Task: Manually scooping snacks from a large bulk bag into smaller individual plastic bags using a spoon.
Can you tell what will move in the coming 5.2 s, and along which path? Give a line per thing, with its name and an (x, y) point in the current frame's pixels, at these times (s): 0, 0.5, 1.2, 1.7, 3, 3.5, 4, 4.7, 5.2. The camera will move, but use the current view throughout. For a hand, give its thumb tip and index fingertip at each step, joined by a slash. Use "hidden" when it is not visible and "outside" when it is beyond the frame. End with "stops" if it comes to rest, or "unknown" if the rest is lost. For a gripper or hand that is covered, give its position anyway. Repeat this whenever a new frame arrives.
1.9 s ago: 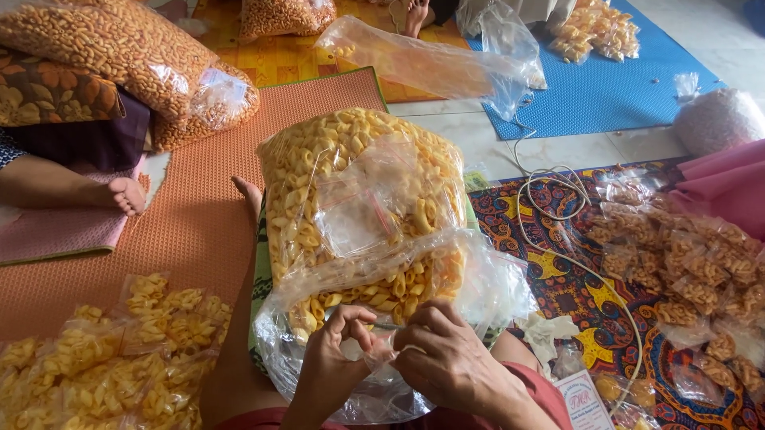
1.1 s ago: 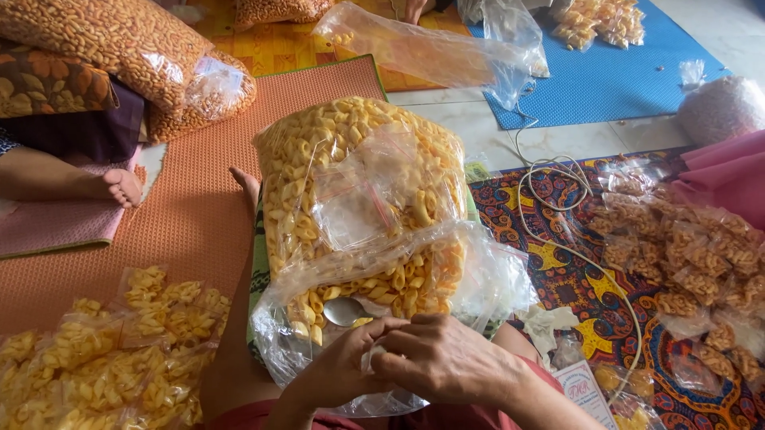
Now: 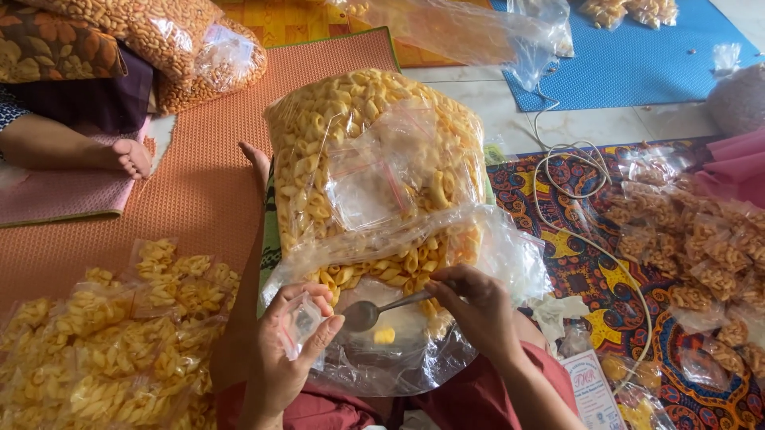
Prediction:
metal spoon: (397, 303) (380, 309) (430, 306) (468, 304) (432, 295) (465, 300) (443, 306) (383, 313) (456, 291)
small clear zip bag: (300, 324) (314, 329) (326, 331) (322, 329) (341, 311) (369, 307) (346, 295) (321, 305) (346, 304)
left hand: (340, 326)/(330, 296) (351, 333)/(343, 301) (368, 337)/(360, 305) (359, 335)/(353, 305) (371, 315)/(353, 277) (390, 309)/(373, 278) (373, 299)/(358, 272) (352, 302)/(332, 270) (376, 309)/(357, 272)
right hand: (433, 291)/(432, 279) (409, 279)/(394, 282) (420, 298)/(416, 272) (508, 265)/(494, 243) (506, 293)/(487, 273) (583, 299)/(563, 269) (550, 357)/(521, 314) (435, 300)/(421, 277) (574, 293)/(555, 260)

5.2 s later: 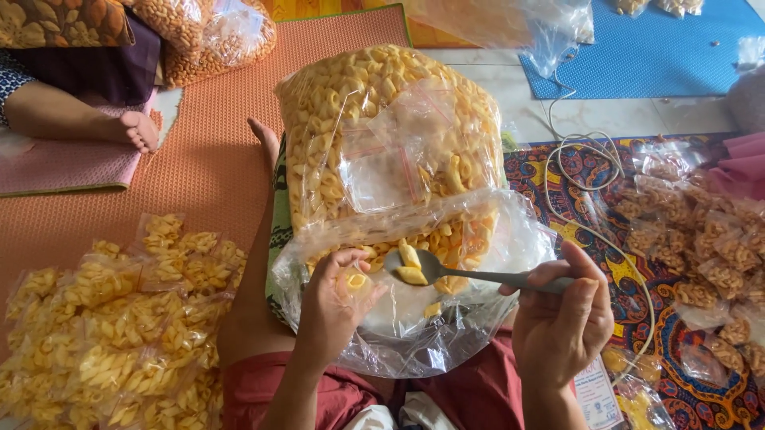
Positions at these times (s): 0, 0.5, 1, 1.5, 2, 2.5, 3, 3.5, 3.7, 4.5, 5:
metal spoon: (472, 275) (460, 281) (404, 277) (470, 283) (441, 297) (416, 289) (449, 281) (388, 306) (416, 299) (394, 290) (416, 283)
small clear zip bag: (354, 285) (347, 276) (325, 276) (357, 282) (350, 281) (326, 285) (345, 286) (361, 288) (360, 282) (318, 280) (321, 279)
left hand: (383, 292)/(365, 254) (379, 286)/(358, 256) (348, 281)/(335, 239) (386, 290)/(370, 258) (378, 287)/(361, 257) (360, 285)/(342, 255) (376, 291)/(357, 260) (391, 295)/(374, 259) (391, 292)/(371, 256) (352, 282)/(334, 250) (354, 285)/(340, 250)
right hand: (589, 283)/(571, 248) (530, 317)/(519, 286) (450, 290)/(444, 263) (568, 303)/(553, 274) (518, 370)/(502, 332) (469, 296)/(460, 268) (538, 290)/(523, 263) (392, 385)/(390, 346) (471, 386)/(462, 342) (442, 284)/(431, 260) (482, 278)/(466, 256)

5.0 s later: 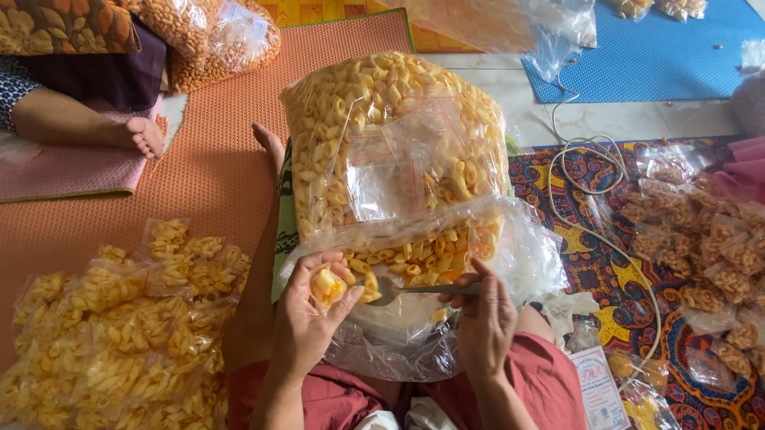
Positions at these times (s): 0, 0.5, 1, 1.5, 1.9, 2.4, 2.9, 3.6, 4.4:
metal spoon: (421, 289) (435, 305) (420, 361) outside outside (577, 355) (509, 296) (506, 280) (533, 268)
small clear zip bag: (327, 288) (366, 296) (365, 294) (363, 296) (360, 303) (359, 295) (391, 273) (399, 265) (416, 273)
left hand: (360, 292)/(345, 258) (388, 311)/(378, 268) (389, 317)/(385, 275) (390, 312)/(381, 278) (390, 317)/(380, 281) (389, 305)/(380, 275) (420, 280)/(409, 251) (426, 270)/(415, 243) (442, 285)/(429, 244)
right hand: (487, 283)/(470, 262) (520, 320)/(506, 280) (491, 390)/(475, 333) outside/(542, 383) outside/(662, 406) outside/(723, 416) (582, 331)/(581, 315) (540, 293)/(550, 269) (612, 266)/(611, 240)

